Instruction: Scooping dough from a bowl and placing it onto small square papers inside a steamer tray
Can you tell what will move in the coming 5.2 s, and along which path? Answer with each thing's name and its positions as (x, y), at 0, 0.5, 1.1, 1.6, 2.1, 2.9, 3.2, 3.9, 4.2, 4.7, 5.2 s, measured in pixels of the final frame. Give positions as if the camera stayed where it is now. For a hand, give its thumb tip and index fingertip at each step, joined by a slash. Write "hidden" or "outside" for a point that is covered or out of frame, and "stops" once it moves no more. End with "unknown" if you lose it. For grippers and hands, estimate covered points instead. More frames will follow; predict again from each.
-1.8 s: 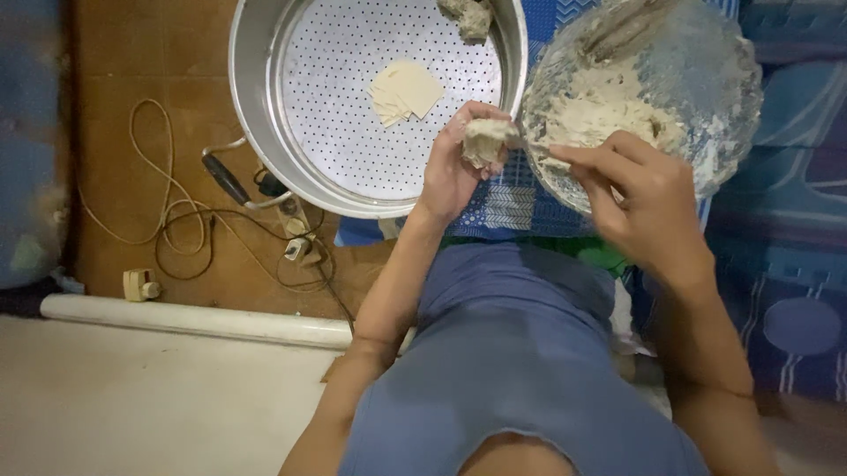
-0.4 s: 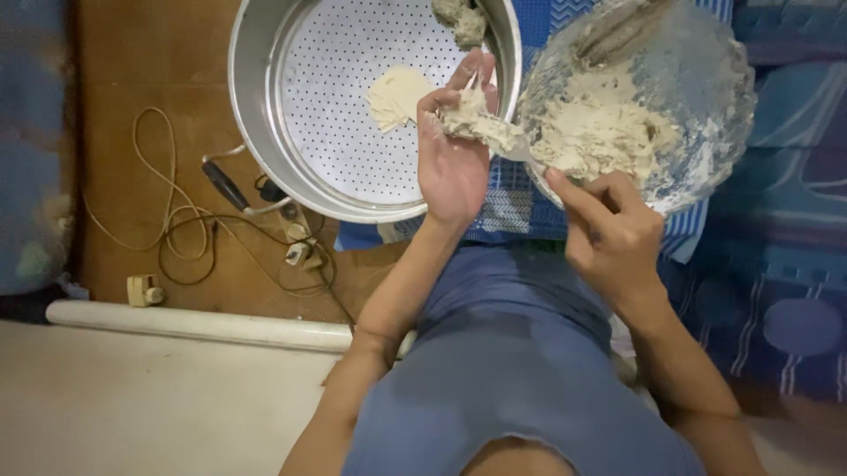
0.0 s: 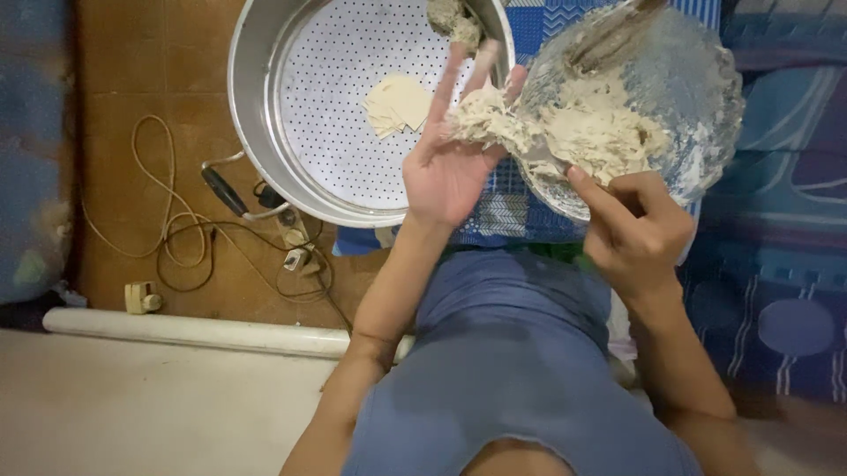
metal fork: (556, 161) (567, 153) (525, 159) (541, 159) (562, 132) (555, 150) (544, 153) (536, 159) (538, 146) (531, 154) (529, 156)
dough dumpling: (478, 116) (471, 114) (460, 111) (462, 115) (466, 116) (473, 128) (468, 129) (461, 125) (465, 128) (480, 132) (460, 123)
left hand: (459, 116)/(461, 45) (448, 89)/(467, 77) (440, 81)/(455, 58) (414, 82)/(481, 90) (418, 79)/(486, 72) (430, 92)/(479, 82) (423, 90)/(474, 89) (415, 87)/(461, 95) (421, 96)/(468, 96) (477, 113)/(478, 94) (456, 101)/(470, 86)
right hand: (607, 181)/(575, 172) (602, 175)/(586, 163) (568, 190)/(542, 173) (581, 180)/(562, 169) (594, 162)/(580, 136) (589, 180)/(569, 156) (581, 183)/(558, 161) (576, 190)/(550, 172) (573, 173)/(549, 150) (579, 178)/(548, 159) (567, 183)/(544, 161)

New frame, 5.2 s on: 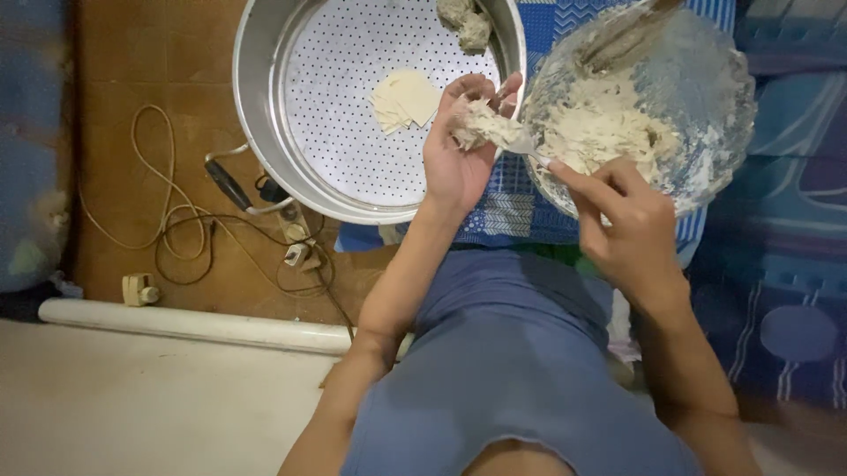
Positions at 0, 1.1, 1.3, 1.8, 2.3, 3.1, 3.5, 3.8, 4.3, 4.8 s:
metal fork: (540, 157) (535, 172) (562, 157) (568, 152) (552, 146) (554, 153) (583, 162) (577, 165) (586, 159) (560, 160)
dough dumpling: (471, 123) (465, 123) (481, 112) (481, 110) (475, 115) (478, 128) (486, 137) (496, 127) (494, 128) (480, 120)
left hand: (467, 100)/(482, 85) (412, 99)/(465, 87) (420, 121)/(479, 54) (454, 82)/(486, 68) (440, 85)/(493, 73) (446, 92)/(503, 88) (454, 111)/(498, 106) (447, 120)/(496, 101) (464, 118)/(486, 85) (452, 112)/(483, 93)
right hand: (578, 185)/(555, 163) (579, 199)/(554, 181) (617, 182)/(582, 169) (614, 178)/(586, 164) (593, 174)/(566, 155) (596, 180)/(572, 159) (609, 189)/(599, 169) (611, 193)/(593, 176) (621, 184)/(604, 169) (595, 190)/(577, 170)

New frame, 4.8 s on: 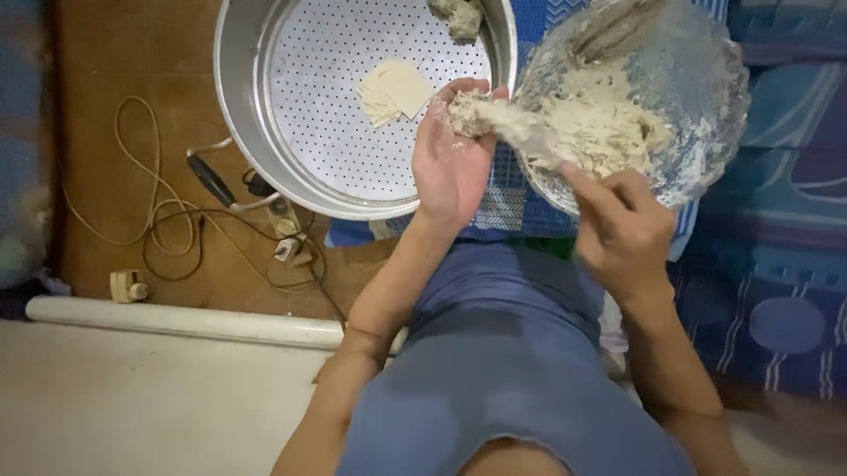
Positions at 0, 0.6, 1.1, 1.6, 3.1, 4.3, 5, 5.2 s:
metal fork: (551, 155) (549, 164) (559, 168) (537, 169) (553, 154) (524, 158) (540, 164) (520, 172)
left hand: (440, 106)/(471, 86) (424, 110)/(459, 81) (427, 109)/(462, 85) (418, 112)/(459, 80) (419, 113)/(468, 85) (417, 116)/(470, 87) (412, 122)/(463, 83) (410, 127)/(464, 86)
right hand: (585, 185)/(568, 165) (586, 192)/(561, 175) (594, 190)/(576, 178) (572, 199)/(554, 183) (582, 183)/(567, 166) (555, 192)/(537, 168) (569, 197)/(557, 176) (556, 205)/(540, 183)

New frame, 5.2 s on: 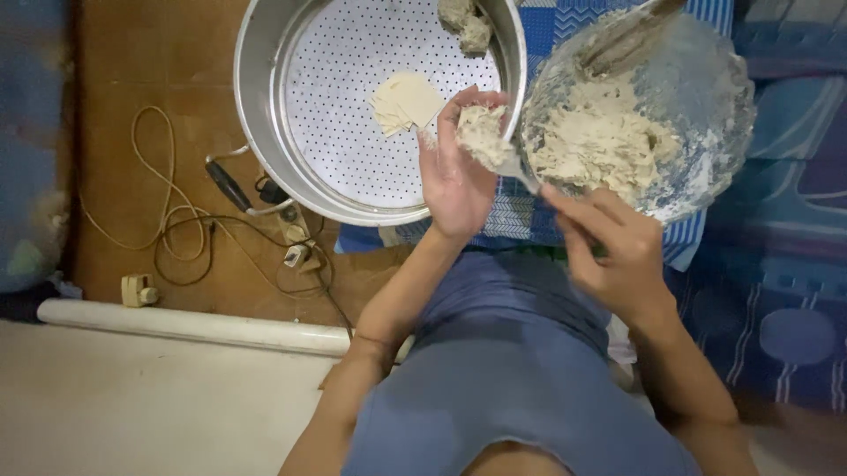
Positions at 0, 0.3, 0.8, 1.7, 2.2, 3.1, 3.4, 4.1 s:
metal fork: (529, 180) (526, 179) (552, 170) (529, 186) (513, 193) (566, 179) (537, 183) (564, 171)
dough dumpling: (479, 128) (480, 128) (473, 129) (462, 125) (476, 126) (473, 125) (472, 126) (484, 116)
left hand: (423, 135)/(477, 96) (424, 135)/(477, 95) (455, 118)/(476, 94) (412, 115)/(459, 97) (411, 148)/(475, 98) (431, 113)/(479, 94) (415, 120)/(455, 74) (440, 130)/(465, 110)
right hand: (564, 212)/(550, 190) (556, 212)/(542, 188) (577, 201)/(568, 176) (570, 215)/(546, 197) (554, 218)/(528, 200) (604, 202)/(592, 190) (574, 208)/(553, 191) (601, 194)/(584, 183)

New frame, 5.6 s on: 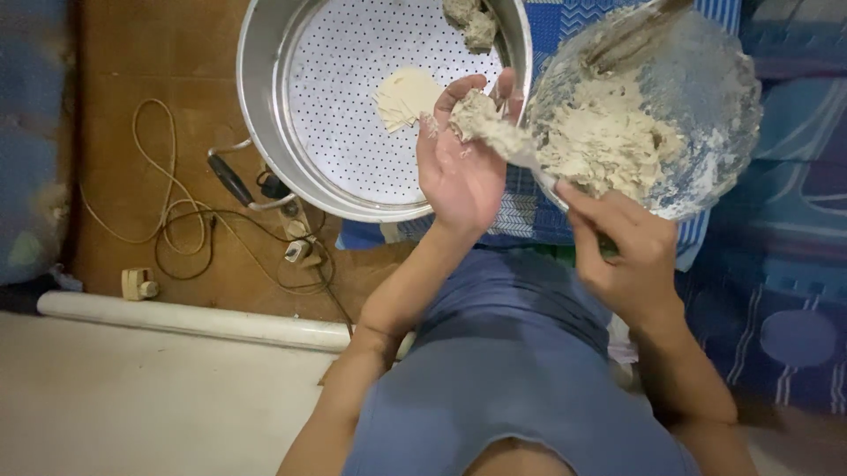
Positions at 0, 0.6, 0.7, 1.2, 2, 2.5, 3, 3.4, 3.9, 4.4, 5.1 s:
metal fork: (544, 175) (534, 167) (536, 168) (610, 143) (660, 126) (651, 130) (644, 130) (645, 130) (644, 132) (647, 132) (654, 131)
dough dumpling: (474, 115) (478, 122) (478, 120) (462, 110) (465, 80) (478, 64) (474, 59) (493, 54) stops
small pale square wrapper: hidden hidden hidden hidden hidden hidden hidden hidden (396, 79) (427, 95) (415, 82)
left hand: (428, 120)/(469, 85) (431, 133)/(476, 90) (429, 131)/(466, 81) (421, 101)/(461, 78) (464, 110)/(482, 78) (481, 57)/(471, 44) (452, 37)/(456, 49) (476, 44)/(473, 48) (464, 56)/(454, 51) (431, 125)/(412, 84) (431, 78)/(418, 79)
right hand: (574, 206)/(561, 186) (562, 197)/(548, 176) (574, 200)/(554, 183) (640, 183)/(629, 163) (681, 168)/(678, 145) (671, 169)/(666, 147) (667, 169)/(663, 146) (668, 169)/(662, 149) (669, 172)/(662, 151) (665, 172)/(665, 148) (675, 172)/(669, 149)

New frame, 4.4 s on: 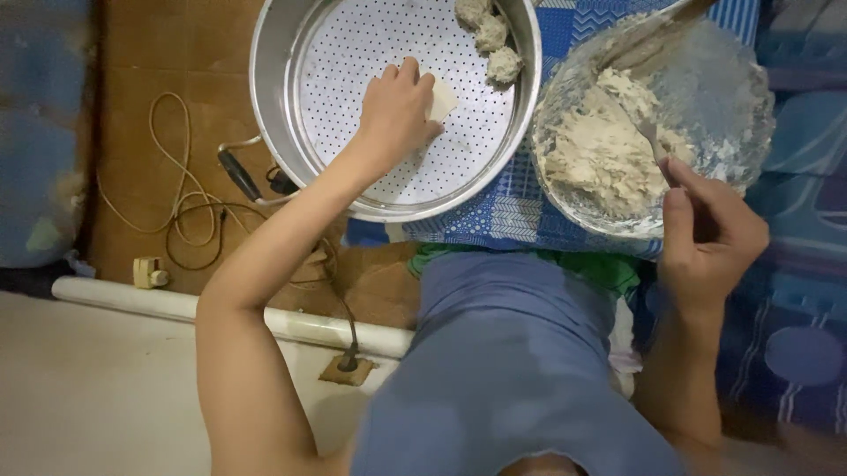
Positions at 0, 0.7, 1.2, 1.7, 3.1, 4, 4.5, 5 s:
metal fork: (656, 147) (664, 146) (669, 162) hidden hidden (601, 146) (600, 145) (580, 164)
small pale square wrapper: (438, 100) (426, 88) (469, 105) (503, 132) (509, 142) stops
left hand: (441, 129)/(424, 89) (442, 84)/(429, 84) (445, 117)/(461, 65) (506, 134)/(490, 97) (497, 142)/(499, 108) (482, 128)/(503, 109) (485, 127)/(507, 109) (505, 151)/(510, 107)
right hand: (673, 188)/(674, 163) (684, 188)/(679, 165) (692, 194)/(689, 175) (704, 159)/(690, 153) (657, 137)/(650, 145) (642, 166)/(627, 152) (638, 172)/(628, 159) (606, 176)/(595, 163)

